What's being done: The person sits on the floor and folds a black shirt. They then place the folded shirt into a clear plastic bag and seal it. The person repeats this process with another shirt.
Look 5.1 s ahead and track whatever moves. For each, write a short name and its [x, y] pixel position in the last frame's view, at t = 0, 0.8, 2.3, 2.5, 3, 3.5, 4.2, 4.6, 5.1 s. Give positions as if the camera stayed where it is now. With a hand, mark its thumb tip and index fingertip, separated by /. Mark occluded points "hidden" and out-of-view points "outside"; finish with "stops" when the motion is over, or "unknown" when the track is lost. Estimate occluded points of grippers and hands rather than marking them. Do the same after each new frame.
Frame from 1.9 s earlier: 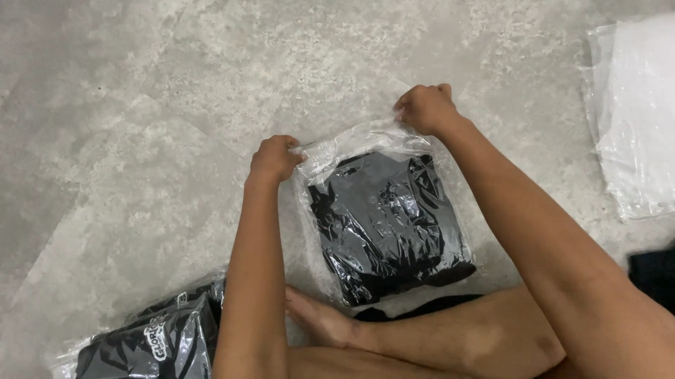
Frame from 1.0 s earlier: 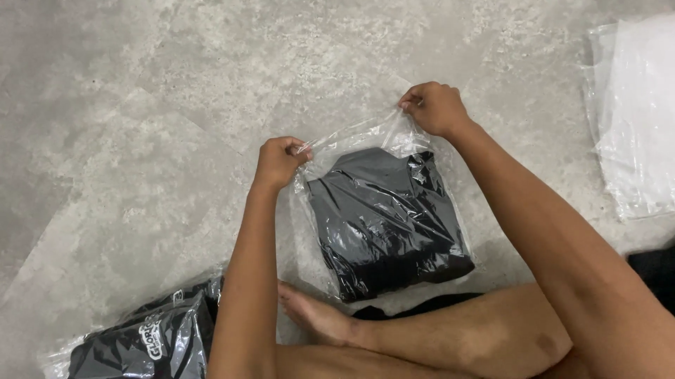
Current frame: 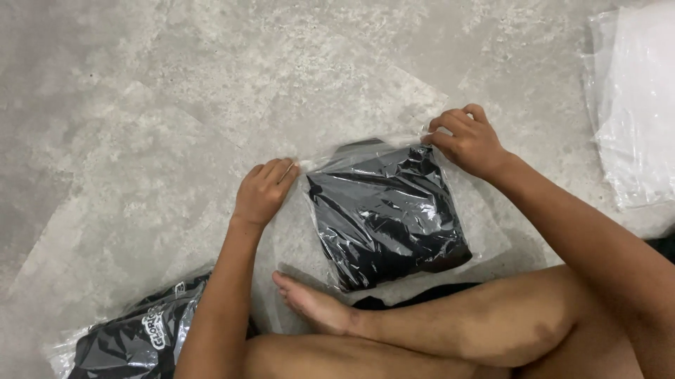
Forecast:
black shirt in clear plastic bag: [383, 212] [395, 222] [398, 235] [398, 233] [395, 230] [393, 235] [404, 243] [407, 242] [402, 239]
left hand: [295, 172]/[297, 168] [340, 171]/[340, 147] [365, 205]/[344, 193] [339, 190]/[338, 194] [332, 182]/[322, 186] [330, 187]/[328, 191] [388, 208]/[365, 180] [352, 197]/[341, 178] [373, 202]/[374, 193]
right hand: [429, 134]/[433, 140] [436, 163]/[428, 163] [413, 200]/[412, 181] [422, 181]/[426, 181] [426, 175]/[450, 148] [434, 181]/[439, 174] [390, 226]/[391, 188] [406, 198]/[401, 179] [399, 201]/[399, 185]

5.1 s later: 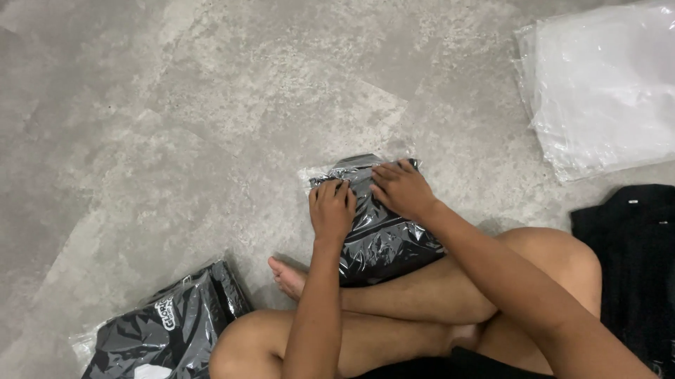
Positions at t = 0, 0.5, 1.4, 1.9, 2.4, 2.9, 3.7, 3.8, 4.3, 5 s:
black shirt in clear plastic bag: [376, 220] [377, 221] [373, 220] [382, 234] [374, 220] [382, 209] [390, 185] [384, 187] [384, 192] [382, 195]
left hand: [348, 189]/[348, 182] [336, 187]/[337, 187] [323, 185]/[323, 187] [335, 196]/[345, 194] [303, 189]/[296, 195] [330, 194]/[296, 176] [334, 178]/[335, 183] [329, 184]/[326, 194] [367, 193]/[337, 174] [330, 198]/[306, 202]
right hand: [369, 187]/[370, 175] [400, 168]/[409, 170] [405, 164]/[414, 160] [405, 206]/[391, 201] [410, 162]/[419, 168] [396, 187]/[404, 181] [341, 228]/[338, 200] [340, 217]/[339, 197] [386, 184]/[405, 142] [408, 173]/[431, 154]

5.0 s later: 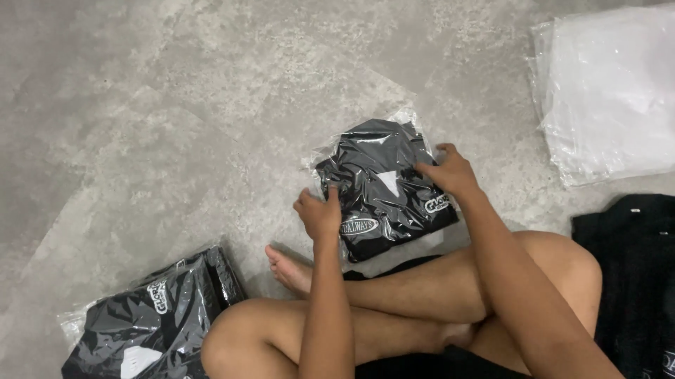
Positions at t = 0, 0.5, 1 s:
black shirt in clear plastic bag: [386, 187] [364, 179] outside
left hand: [333, 188]/[308, 191] [310, 207]/[311, 200] outside
right hand: [414, 167]/[437, 149] [411, 166]/[412, 155] [40, 356]/outside

